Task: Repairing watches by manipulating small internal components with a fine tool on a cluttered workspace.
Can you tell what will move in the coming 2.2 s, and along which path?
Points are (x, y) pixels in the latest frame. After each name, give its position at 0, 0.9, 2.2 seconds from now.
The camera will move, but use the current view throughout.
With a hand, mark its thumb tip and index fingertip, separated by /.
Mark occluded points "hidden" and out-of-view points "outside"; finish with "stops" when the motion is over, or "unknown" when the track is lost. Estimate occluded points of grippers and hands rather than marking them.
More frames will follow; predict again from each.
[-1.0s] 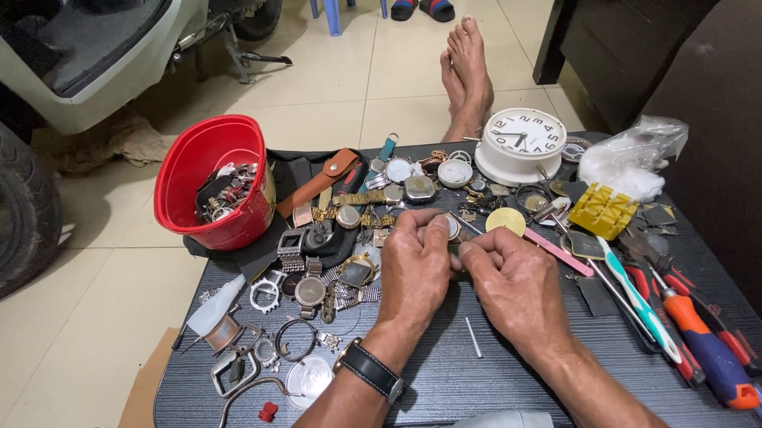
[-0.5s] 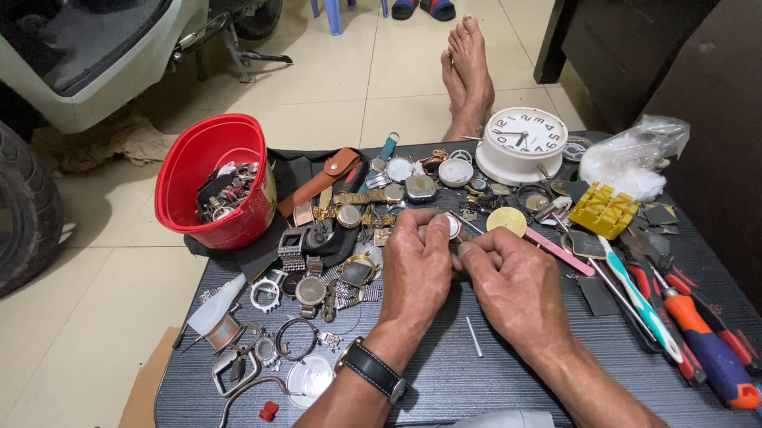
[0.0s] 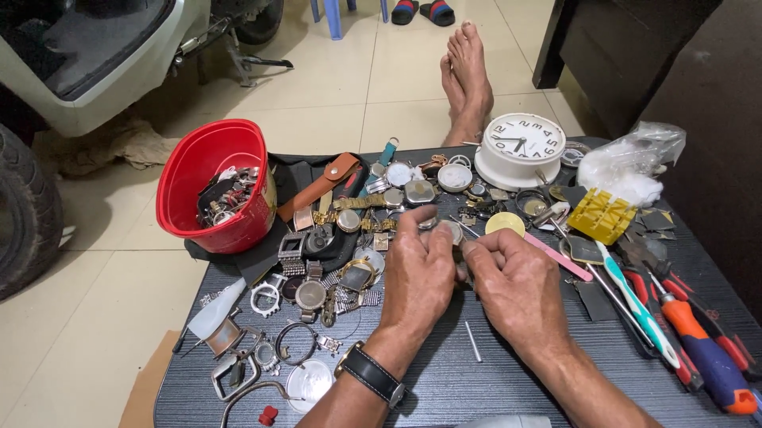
left hand: (445, 230)/(438, 213) (443, 224)/(449, 231) (458, 227)/(464, 230)

